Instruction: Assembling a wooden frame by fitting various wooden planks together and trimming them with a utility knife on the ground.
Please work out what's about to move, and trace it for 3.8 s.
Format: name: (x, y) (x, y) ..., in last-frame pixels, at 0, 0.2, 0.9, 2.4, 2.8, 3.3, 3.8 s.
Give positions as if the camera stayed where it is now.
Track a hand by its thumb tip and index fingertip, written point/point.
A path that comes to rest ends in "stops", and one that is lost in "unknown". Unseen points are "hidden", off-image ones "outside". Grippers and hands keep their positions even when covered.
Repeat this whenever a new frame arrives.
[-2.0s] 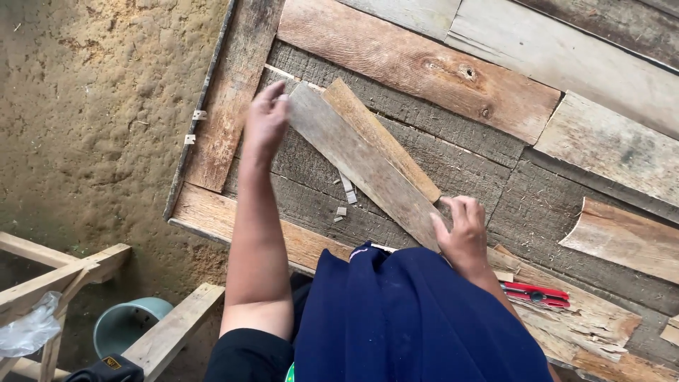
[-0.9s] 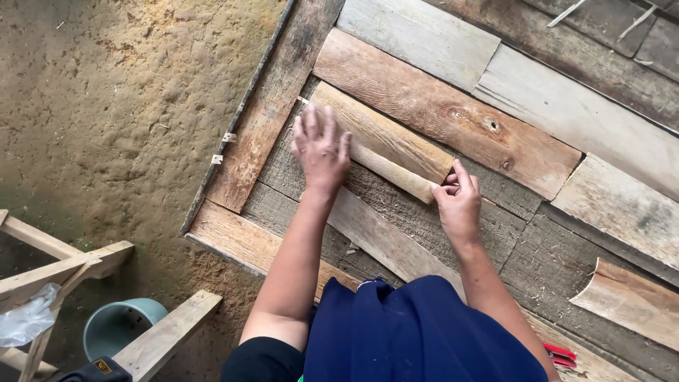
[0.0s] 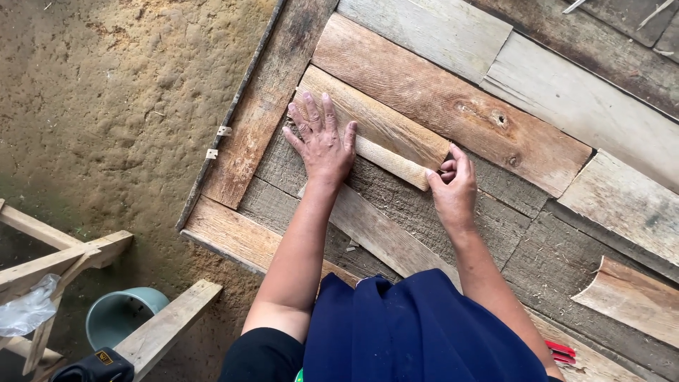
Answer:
short curled tan veneer plank: (370, 128) (371, 129) (370, 129) (362, 116) stops
wide brown grained veneer plank: (637, 302) (637, 302) (637, 302) (637, 302) (637, 302) (620, 309) (540, 263)
left hand: (353, 124)/(325, 97) (353, 123)/(324, 95) (349, 122)/(321, 95) (362, 143)/(343, 108) (426, 237)/(444, 211) (512, 254)/(501, 245) (458, 216)/(460, 203)
right hand: (428, 175)/(451, 147) (428, 174)/(451, 148) (430, 174)/(449, 150) (466, 211)/(479, 195) (540, 258)/(563, 254) (520, 267)/(531, 261) (609, 298)/(616, 286)

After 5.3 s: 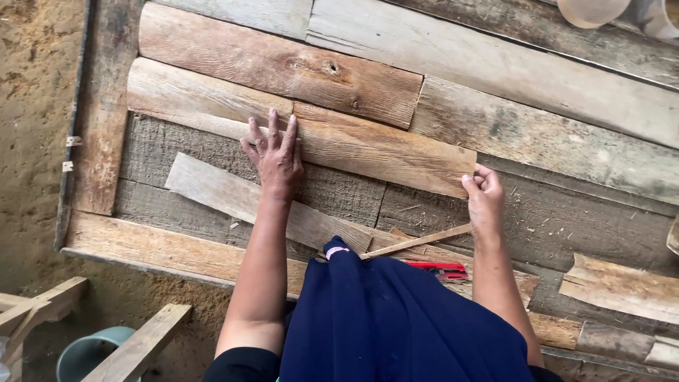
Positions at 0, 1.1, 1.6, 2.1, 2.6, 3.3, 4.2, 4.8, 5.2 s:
wide brown grained veneer plank: (384, 150) (372, 154) (376, 152) (385, 149) (384, 160) (393, 174) (362, 228) (347, 228) (339, 210)
left hand: (299, 140)/(296, 117) (357, 160)/(357, 134) (362, 165)/(360, 139) (363, 165)/(362, 139) (357, 168)/(354, 138) (377, 175)/(368, 162) (344, 199)/(338, 175) (343, 198)/(330, 177) (330, 178)/(316, 165)
right hand: (463, 179)/(476, 165) (457, 177)/(472, 164) (453, 178)/(470, 165) (452, 179)/(468, 168) (475, 189)/(482, 180) (476, 222)/(488, 210) (393, 227)/(399, 204) (374, 218)/(374, 204) (386, 211)/(382, 193)

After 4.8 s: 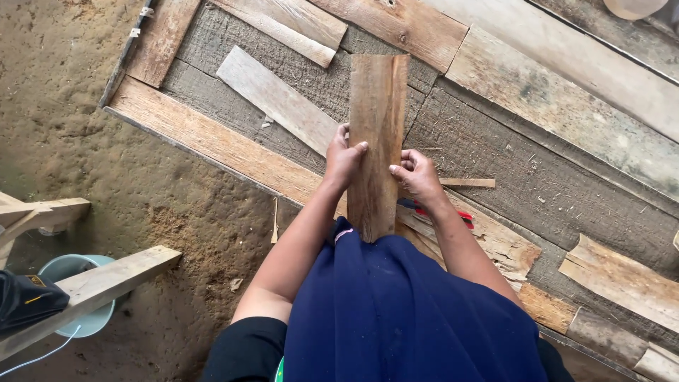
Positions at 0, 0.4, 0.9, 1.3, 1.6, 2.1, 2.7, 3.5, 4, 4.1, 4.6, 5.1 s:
wide brown grained veneer plank: (376, 146) (370, 133) (414, 85) (442, 141) (443, 127) (415, 118) (411, 115) (403, 116) stops
left hand: (366, 145)/(357, 125) (357, 127)/(345, 115) (389, 107)/(382, 71) (431, 133)/(458, 103) (340, 80)/(341, 53) (335, 93)/(333, 66) (338, 96)/(336, 72) (360, 99)/(361, 81) (390, 115)/(363, 77) (391, 113)/(374, 71) (388, 113)/(373, 76) (388, 112)/(374, 77)
right hand: (392, 169)/(394, 157) (405, 162)/(403, 148) (488, 140)/(495, 130) (538, 157)/(538, 143) (528, 167)/(528, 161) (493, 151)/(493, 148) (486, 148)/(489, 144) (469, 151)/(481, 146) (466, 152)/(483, 149) (464, 154)/(481, 151) stops

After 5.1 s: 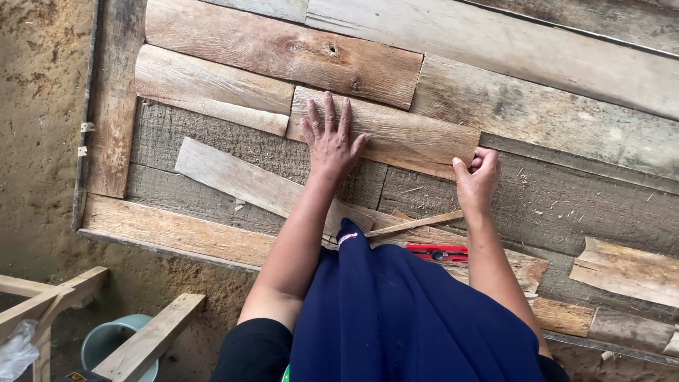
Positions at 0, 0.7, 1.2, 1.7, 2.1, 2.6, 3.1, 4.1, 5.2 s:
wide brown grained veneer plank: (383, 133) (384, 135) (375, 131) (365, 126) (361, 134) (354, 141) (356, 142) (355, 141) (354, 147)
red utility knife: (437, 254) (437, 254) (416, 247) (450, 239) (482, 170) (427, 132) (438, 130) (470, 142) (437, 132)
left hand: (368, 135)/(346, 100) (370, 134)/(347, 101) (363, 133)/(351, 106) (390, 143)/(357, 116) (387, 150)/(386, 108) (384, 154)/(391, 114) (390, 153)/(392, 114) (375, 145)/(392, 115) (384, 154)/(385, 123)
right hand: (454, 162)/(475, 152) (456, 162)/(478, 152) (420, 259)/(419, 241) (448, 248)/(442, 234) (477, 180)/(473, 158) (423, 133)/(408, 118) (422, 130)/(405, 116) (455, 143)/(436, 131) (413, 128)/(411, 128)

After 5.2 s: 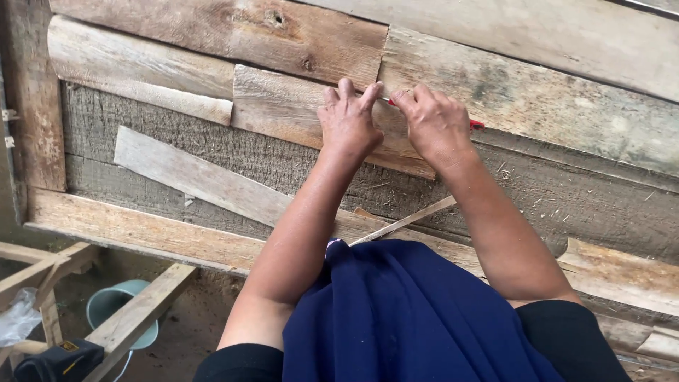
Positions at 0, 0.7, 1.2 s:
red utility knife: (430, 112) (474, 127) (552, 154)
left hand: (373, 130)/(374, 91) (359, 126)/(376, 90) (362, 117)/(379, 88)
right hand: (405, 101)/(402, 100) (455, 118)/(438, 109) (535, 145)/(513, 132)

